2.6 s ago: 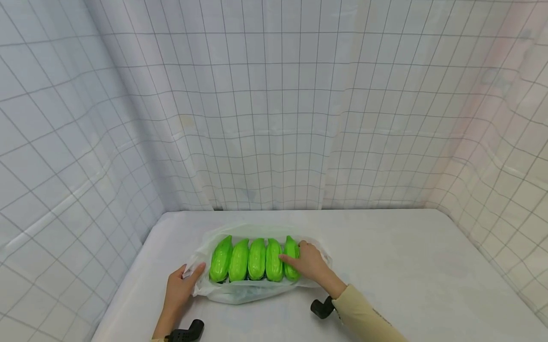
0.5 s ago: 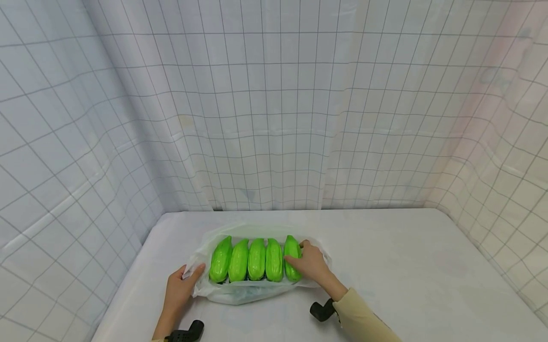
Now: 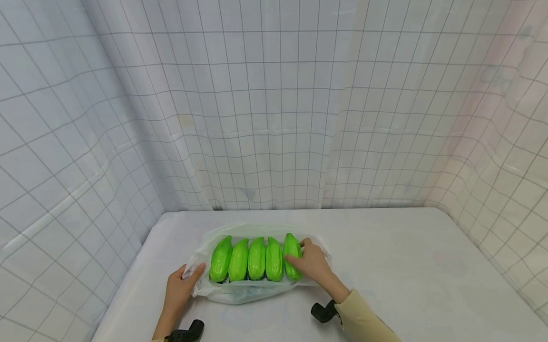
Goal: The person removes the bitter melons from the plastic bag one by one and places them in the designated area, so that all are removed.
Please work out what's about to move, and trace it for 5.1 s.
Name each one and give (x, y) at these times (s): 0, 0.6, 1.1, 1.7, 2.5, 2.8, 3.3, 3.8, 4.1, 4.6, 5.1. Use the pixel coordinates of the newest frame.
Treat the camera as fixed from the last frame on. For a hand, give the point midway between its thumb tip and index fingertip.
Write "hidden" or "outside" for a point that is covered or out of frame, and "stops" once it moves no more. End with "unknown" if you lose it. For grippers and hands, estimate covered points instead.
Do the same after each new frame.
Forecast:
green bitter melon: (293, 257) (292, 257) (293, 253) (296, 247) (307, 238) (311, 236) (321, 232) (331, 230) (336, 230) (341, 234) (343, 240)
right hand: (284, 251) (284, 252) (285, 248) (288, 242) (299, 233) (304, 231) (313, 226) (323, 224) (328, 224) (333, 228) (335, 234)

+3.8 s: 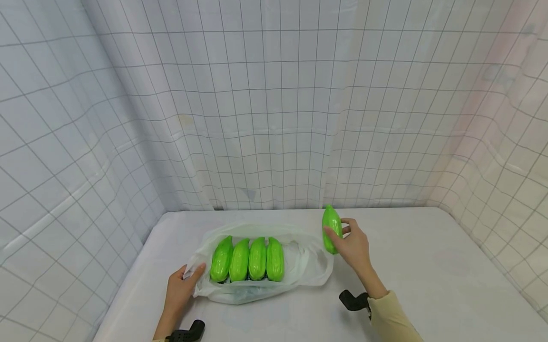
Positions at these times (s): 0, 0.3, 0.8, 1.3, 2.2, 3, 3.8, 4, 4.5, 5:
green bitter melon: (332, 230) (337, 230) (342, 234) (345, 240) (346, 246) stops
right hand: (324, 224) (329, 224) (334, 228) (336, 234) (338, 240) stops

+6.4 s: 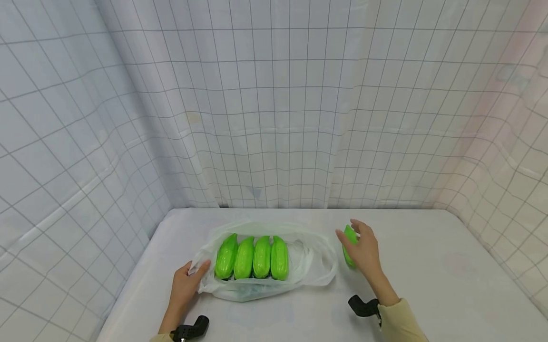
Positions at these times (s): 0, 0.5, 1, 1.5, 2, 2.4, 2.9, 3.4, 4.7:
right hand: (335, 226) (315, 226) (298, 235) (287, 240) (282, 243) (278, 244) (276, 248) (275, 247) (269, 249)

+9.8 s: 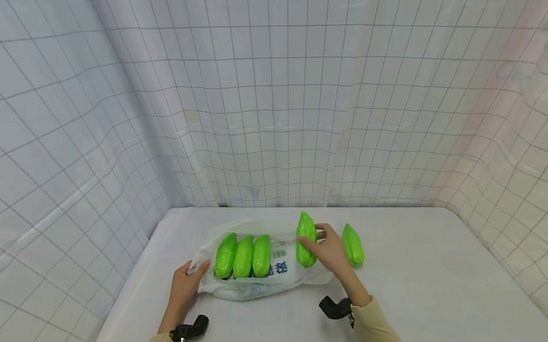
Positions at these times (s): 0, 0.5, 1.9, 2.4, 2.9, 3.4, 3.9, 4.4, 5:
green bitter melon: (307, 239) (319, 235) (361, 232) (368, 234) (371, 237) (372, 239) (371, 242) stops
right hand: (298, 232) (311, 227) (353, 225) (359, 226) (363, 229) (364, 233) (362, 236) stops

